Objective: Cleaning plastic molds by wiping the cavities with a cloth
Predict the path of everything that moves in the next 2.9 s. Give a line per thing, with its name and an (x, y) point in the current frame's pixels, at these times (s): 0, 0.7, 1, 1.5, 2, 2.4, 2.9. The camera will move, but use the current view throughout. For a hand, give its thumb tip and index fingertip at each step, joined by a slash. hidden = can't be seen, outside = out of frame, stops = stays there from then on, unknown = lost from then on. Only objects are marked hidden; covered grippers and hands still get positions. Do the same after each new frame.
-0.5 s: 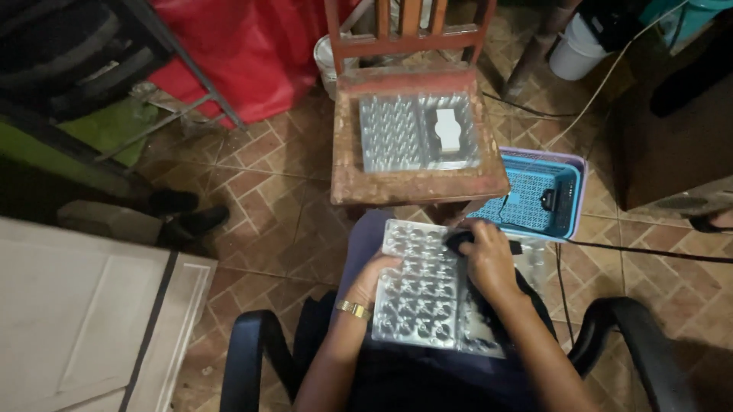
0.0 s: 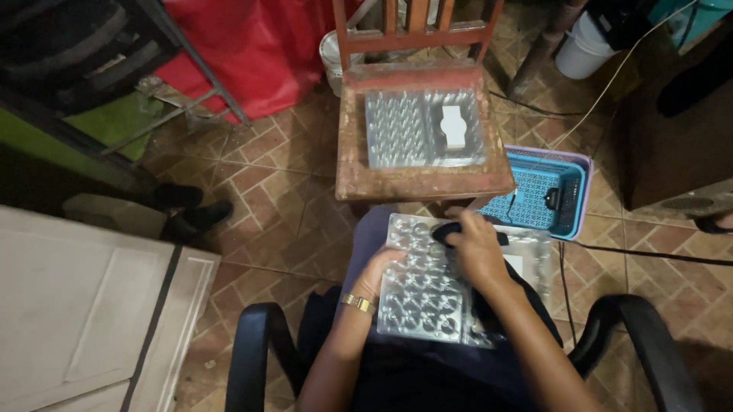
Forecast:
black cloth: (449, 233) (450, 230) (450, 231) (442, 235) (452, 228) (427, 233) (431, 227)
right hand: (458, 235)/(456, 246) (452, 238)/(455, 242) (454, 238)/(454, 243) (450, 240)/(451, 249) (460, 234)/(459, 242) (437, 242)/(437, 249) (440, 236)/(442, 239)

